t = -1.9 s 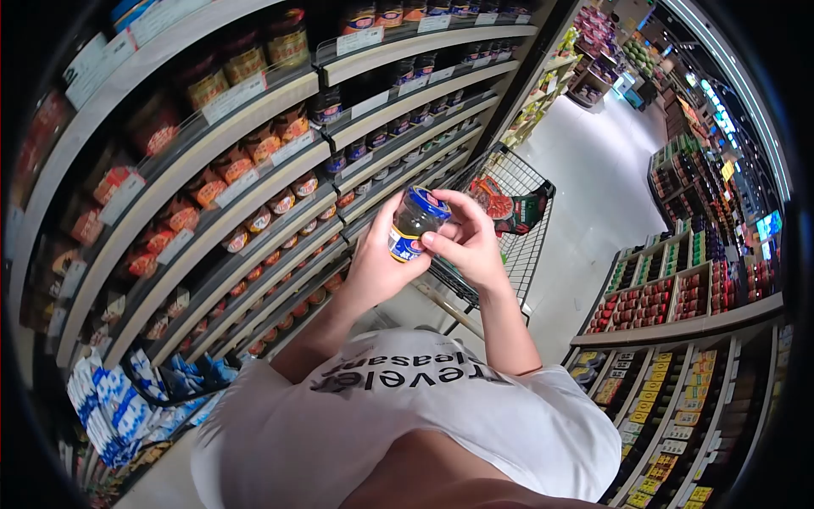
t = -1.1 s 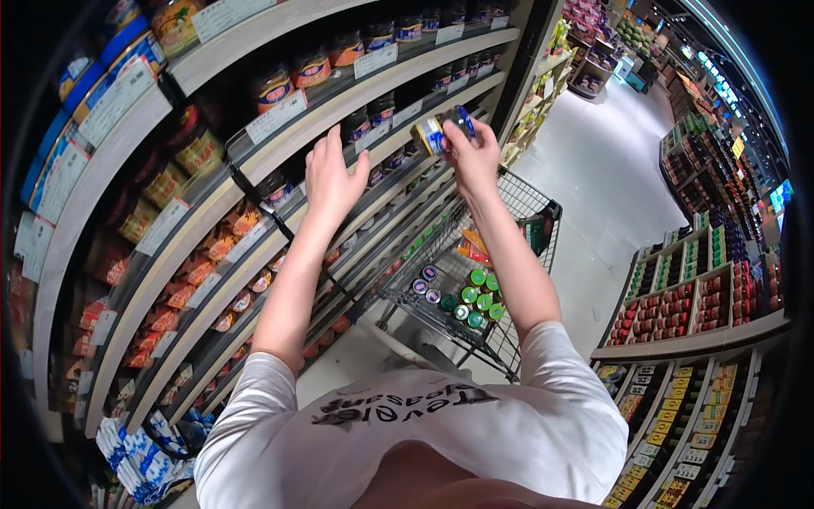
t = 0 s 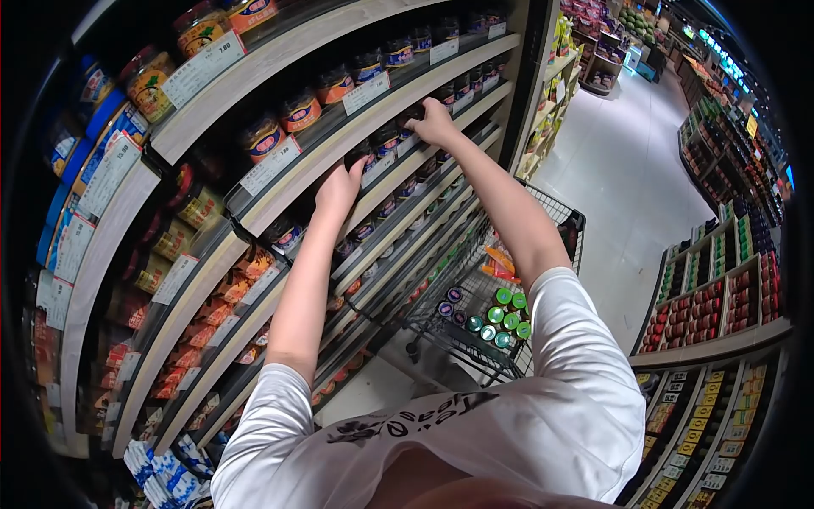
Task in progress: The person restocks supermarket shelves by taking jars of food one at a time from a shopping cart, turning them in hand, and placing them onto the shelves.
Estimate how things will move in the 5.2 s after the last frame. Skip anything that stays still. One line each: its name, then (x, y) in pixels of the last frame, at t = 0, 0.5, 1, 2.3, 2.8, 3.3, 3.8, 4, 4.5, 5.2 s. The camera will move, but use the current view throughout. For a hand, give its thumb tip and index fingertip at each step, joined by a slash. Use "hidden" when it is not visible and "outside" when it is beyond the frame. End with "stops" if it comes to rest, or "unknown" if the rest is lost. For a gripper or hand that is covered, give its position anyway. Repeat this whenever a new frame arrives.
blue-lidded glass jar of olive vegetables: (454, 295) (454, 295) (454, 295) (454, 295) (454, 294) (486, 295) (478, 255) (442, 264) (387, 307) (337, 285)
left hand: (369, 159)/(342, 142) (376, 155)/(350, 139) (372, 156)/(345, 145) (460, 333)/(452, 328) (459, 333)/(451, 328) (460, 327)/(449, 325) (444, 289)/(432, 267) (428, 305)/(404, 248) (421, 347)/(365, 257) (365, 317)/(349, 262)
right hand: (406, 124)/(411, 106) (411, 124)/(415, 106) (424, 126)/(433, 100) (461, 299)/(471, 292) (446, 292)/(456, 282) (480, 292)/(492, 287) (488, 256)/(493, 234) (463, 257)/(454, 219) (424, 291)/(367, 239) (359, 302)/(345, 220)

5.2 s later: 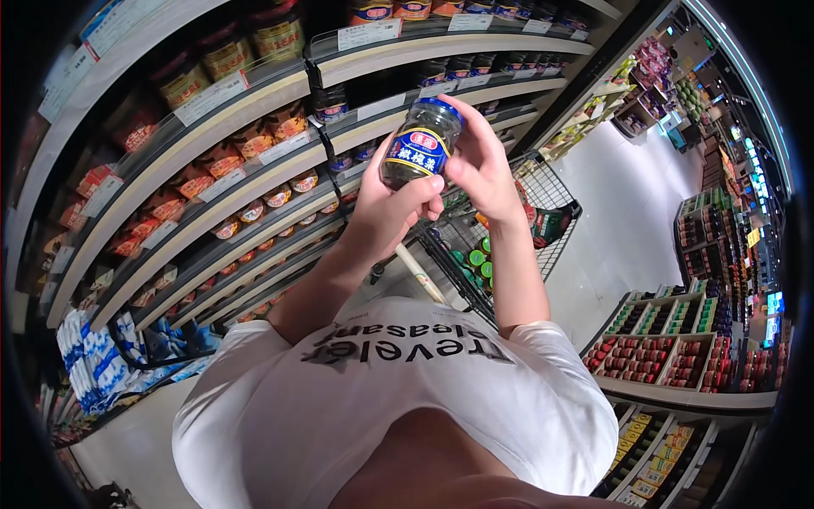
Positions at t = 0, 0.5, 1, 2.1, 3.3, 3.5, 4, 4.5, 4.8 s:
blue-lidded glass jar of olive vegetables: (421, 146) (438, 151) (446, 164) (463, 171) (427, 166) (413, 130) (391, 85) (380, 85) (371, 89)
left hand: (438, 185)/(428, 137) (454, 197)/(427, 127) (431, 157)/(449, 136) (423, 140)/(485, 145) (395, 142)/(444, 151) (370, 128)/(388, 132) (345, 125)/(326, 91) (333, 122)/(327, 103) (330, 121)/(327, 102)
right hand: (439, 168)/(443, 99) (425, 202)/(469, 108) (445, 208)/(499, 109) (452, 209)/(523, 120) (434, 156)/(431, 122) (424, 112)/(420, 103) (406, 70)/(407, 74) (390, 70)/(395, 70) (372, 82)/(377, 71)

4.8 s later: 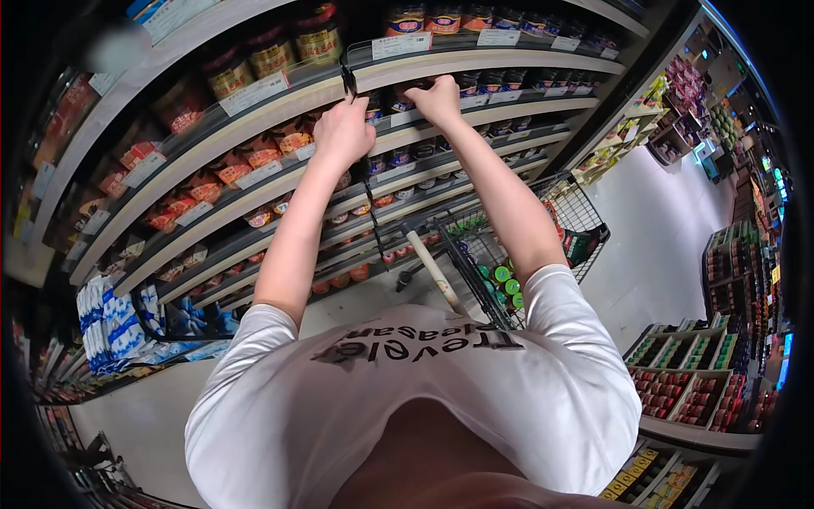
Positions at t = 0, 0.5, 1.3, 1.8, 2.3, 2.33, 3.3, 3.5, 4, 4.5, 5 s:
blue-lidded glass jar of olive vegetables: hidden hidden hidden (464, 246) (464, 246) (464, 246) (462, 240) (462, 241) (485, 237) (520, 221) (546, 201)
left hand: (364, 125)/(362, 106) (363, 125)/(362, 105) (370, 125)/(363, 99) (446, 230)/(446, 221) (464, 271)/(460, 262) (462, 272)/(459, 264) (460, 270)/(463, 259) (463, 268)/(465, 258) (468, 263)/(469, 253) (471, 259)/(470, 249) (480, 248)/(478, 238)
right hand: (405, 91)/(411, 81) (393, 102)/(400, 85) (404, 108)/(415, 84) (504, 265)/(502, 264) (502, 304)/(501, 309) (501, 303)/(500, 307) (461, 252)/(452, 243) (461, 252)/(452, 244) (479, 245)/(480, 235) (518, 227)/(523, 218) (555, 210)/(555, 189)

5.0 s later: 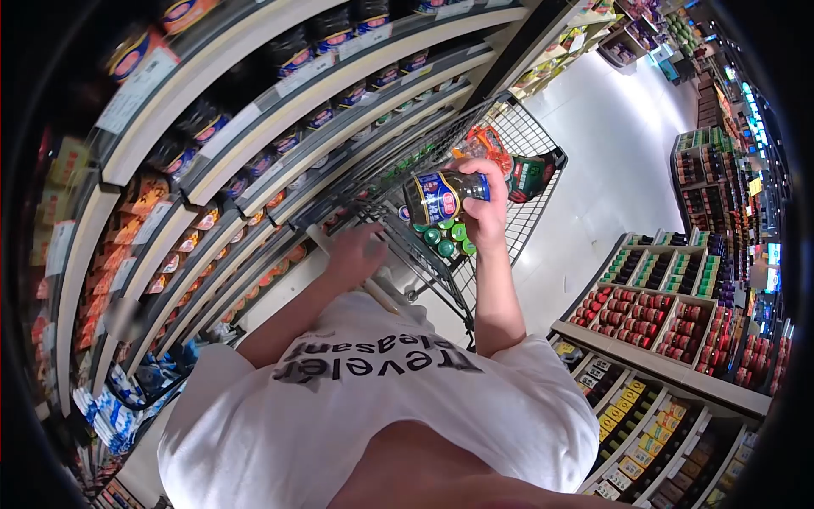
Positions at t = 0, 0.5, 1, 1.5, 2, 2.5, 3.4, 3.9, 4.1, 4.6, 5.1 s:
blue-lidded glass jar of olive vegetables: (445, 196) (341, 241) (220, 242) (163, 270) (148, 293) (155, 296) (156, 318) (173, 295) (175, 292) (175, 279) (192, 256)
left hand: (382, 248)/(379, 233) (270, 206)/(347, 196) (185, 239)/(235, 203) (144, 284)/(160, 237) (142, 314)/(139, 272) (147, 316)/(142, 273) (125, 288)/(158, 252) (127, 283)/(164, 247) (128, 283)/(166, 242) (179, 305)/(176, 240) (228, 297)/(184, 230)
right hand: (464, 204)/(461, 169) (384, 247)/(343, 188) (241, 242)/(212, 152) (151, 251)/(140, 197) (131, 269)/(120, 241) (137, 264)/(125, 242) (162, 331)/(131, 255) (189, 333)/(139, 260) (193, 323)/(143, 252) (204, 272)/(178, 200) (205, 244)/(190, 186)

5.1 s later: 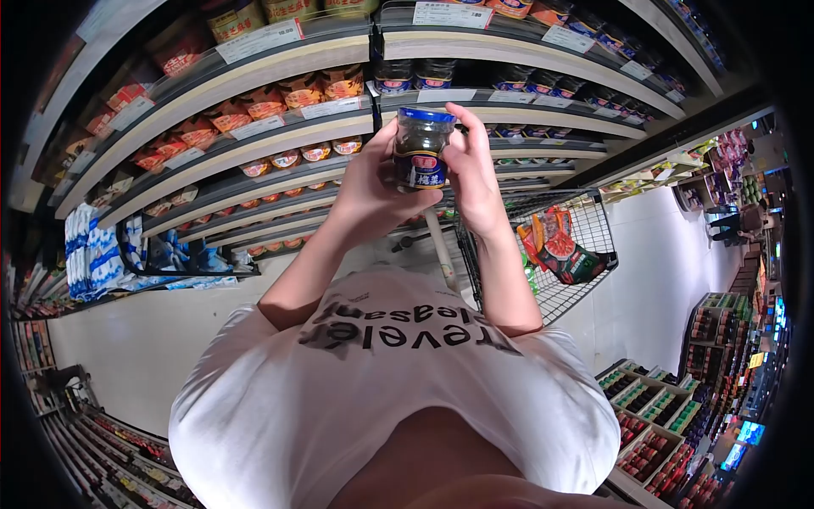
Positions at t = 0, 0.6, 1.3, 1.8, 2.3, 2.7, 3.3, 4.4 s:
blue-lidded glass jar of olive vegetables: (422, 150) (462, 143) (498, 87) (500, 80) (481, 77) (475, 77) stops
left hand: (440, 196)/(421, 129) (451, 184)/(454, 108) (440, 107)/(431, 66) (430, 106)/(431, 67) stops
right hand: (448, 150)/(450, 107) (452, 149)/(478, 113) (503, 84)/(527, 81) (483, 73)/(521, 64) (467, 79)/(486, 62) (464, 76)/(477, 63) (481, 71)/(481, 62) (514, 79)/(517, 75)

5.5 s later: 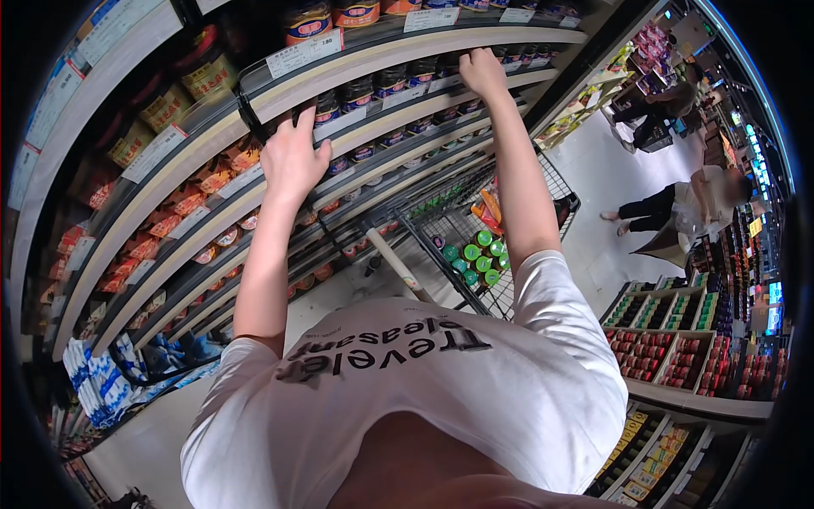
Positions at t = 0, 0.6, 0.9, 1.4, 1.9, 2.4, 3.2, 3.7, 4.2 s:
blue-lidded glass jar of olive vegetables: (438, 242) (438, 242) (438, 242) (438, 242) (438, 242) (438, 238) (441, 229) (465, 212) (419, 247)
left hand: (328, 142)/(311, 108) (325, 141)/(312, 107) (329, 140)/(310, 107) (405, 236)/(404, 229) (413, 251)/(407, 257) (411, 251)/(407, 254) (410, 251)/(405, 256) (417, 254)/(412, 258) (426, 291)/(391, 236)
right hand: (463, 54)/(465, 50) (455, 57)/(460, 55) (461, 121)/(468, 103) (450, 254)/(452, 262) (456, 250)/(455, 255) (435, 242)/(434, 236) (442, 236)/(442, 225) (469, 211)/(478, 198) (431, 243)/(423, 212)

